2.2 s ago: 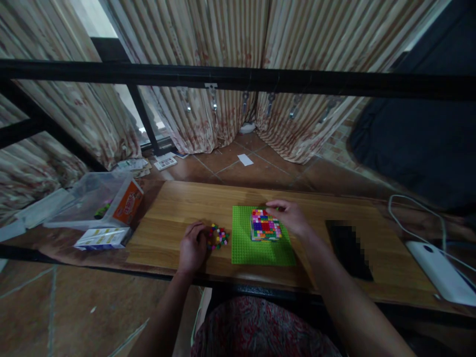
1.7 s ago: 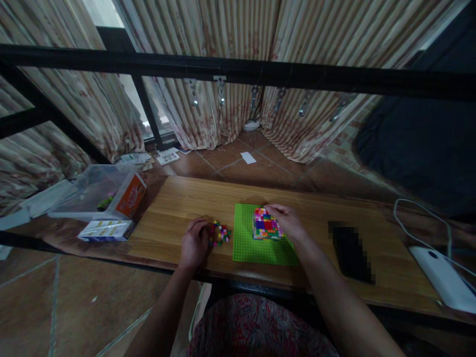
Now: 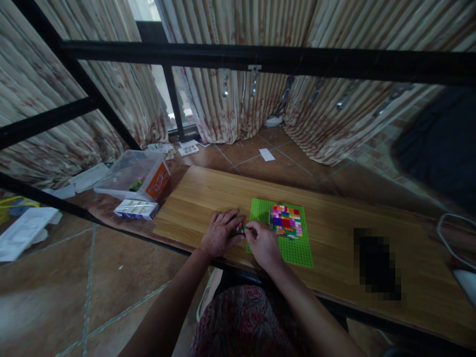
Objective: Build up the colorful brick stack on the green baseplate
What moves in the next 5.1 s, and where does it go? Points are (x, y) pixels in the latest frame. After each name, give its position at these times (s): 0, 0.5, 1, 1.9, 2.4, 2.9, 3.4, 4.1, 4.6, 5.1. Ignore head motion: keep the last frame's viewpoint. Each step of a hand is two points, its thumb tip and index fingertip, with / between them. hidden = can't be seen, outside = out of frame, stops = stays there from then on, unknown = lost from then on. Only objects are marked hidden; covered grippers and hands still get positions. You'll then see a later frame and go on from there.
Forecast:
small dark green brick: (245, 229) (295, 210) (289, 206) (287, 206) (287, 206) (286, 206) hidden hidden hidden hidden
small toy brick: hidden hidden hidden hidden hidden hidden hidden (243, 230) (278, 227) (290, 208)
left hand: (244, 239)/(244, 221) (240, 232)/(242, 222) (240, 231)/(242, 222) (240, 231)/(242, 222) (240, 231)/(242, 222) (241, 232)/(242, 222) (240, 233)/(242, 224) (237, 233)/(240, 224) stops
right hand: (246, 229)/(243, 230) (297, 214)/(293, 212) (291, 208)/(285, 208) (287, 207)/(286, 206) (287, 207)/(286, 206) (287, 207)/(286, 206) (304, 207)/(303, 207) (244, 232)/(241, 235) (278, 227)/(278, 229) (292, 212)/(286, 210)

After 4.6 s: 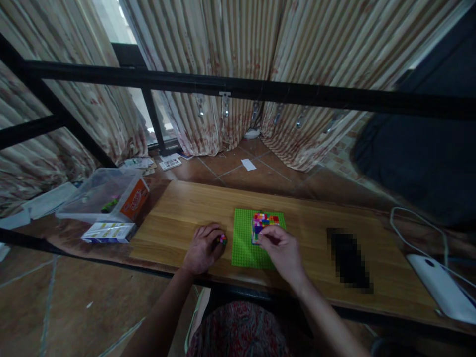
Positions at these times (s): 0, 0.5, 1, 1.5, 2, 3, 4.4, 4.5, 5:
small toy brick: (260, 236) (270, 216) (271, 213) (268, 215) (267, 215) hidden hidden hidden hidden
small toy brick: hidden hidden hidden hidden hidden (223, 244) (270, 214) stops
right hand: (260, 236)/(260, 238) (272, 219)/(267, 218) (270, 216)/(269, 212) (267, 216)/(267, 215) (266, 217)/(267, 215) (225, 248)/(226, 246) (273, 216)/(268, 216) stops

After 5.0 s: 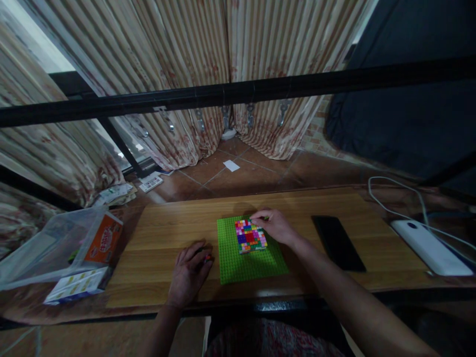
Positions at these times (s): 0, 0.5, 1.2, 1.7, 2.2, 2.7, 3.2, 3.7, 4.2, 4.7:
small green brick: hidden hidden hidden hidden (206, 261) (219, 263) (253, 224) stops
right hand: (252, 220)/(249, 222) (252, 220)/(250, 221) (250, 224)/(249, 224) (241, 243)/(238, 244) (212, 264)/(205, 267) (222, 265)/(216, 269) (256, 227)/(251, 225) (254, 226)/(254, 224) (251, 222)/(251, 222) (251, 223)/(249, 225)

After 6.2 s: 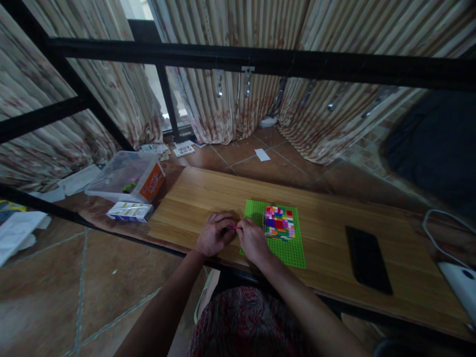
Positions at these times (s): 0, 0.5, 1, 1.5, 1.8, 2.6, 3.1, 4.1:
small toy brick: (237, 228) (233, 226) (232, 224) (297, 210) (285, 206) (284, 206) (284, 207) hidden
left hand: (234, 232)/(237, 226) (231, 227)/(233, 227) (229, 226)/(231, 223) (230, 226)/(231, 224) (230, 225)/(232, 223) (230, 225)/(232, 223) (230, 224)/(232, 224) (221, 218)/(226, 220)
right hand: (238, 229)/(237, 233) (236, 227)/(231, 230) (234, 226)/(231, 229) (298, 211)/(293, 210) (288, 208)/(280, 207) (288, 208)/(274, 196) (289, 211)/(281, 191) (224, 216)/(220, 217)

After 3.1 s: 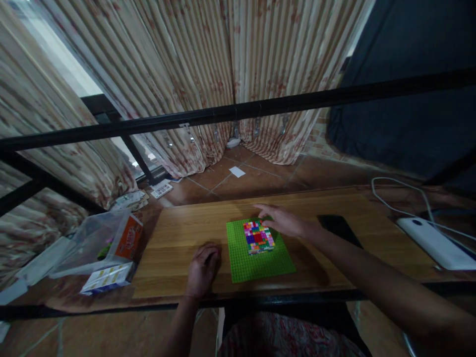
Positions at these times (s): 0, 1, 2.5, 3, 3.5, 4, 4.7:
small red brick: hidden (206, 250) (263, 222) (263, 221) hidden hidden hidden
small pink brick: hidden hidden hidden hidden hidden (217, 256) (240, 252)
left hand: (217, 254)/(219, 252) (205, 251)/(211, 252) (210, 251)/(214, 253) (210, 251)/(215, 254) (204, 251)/(213, 253) stops
right hand: (264, 221)/(252, 206) (206, 248)/(203, 251) (264, 221)/(263, 224) (263, 222)/(262, 225) (244, 242)/(240, 243) (220, 260)/(218, 259) (243, 254)/(237, 256)

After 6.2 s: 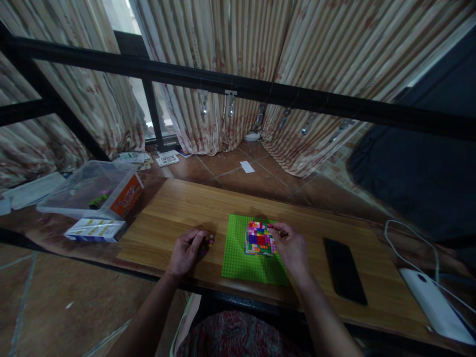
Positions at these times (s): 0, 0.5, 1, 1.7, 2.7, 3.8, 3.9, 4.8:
small light pink brick: hidden hidden hidden (209, 239) (265, 233) (270, 225) (270, 224) hidden
right hand: (272, 229)/(270, 227) (269, 225)/(267, 223) (267, 229)/(267, 226) (219, 245)/(213, 242) (268, 235)/(261, 236) (271, 226)/(267, 223) (270, 227)/(267, 224) (253, 240)/(249, 239)

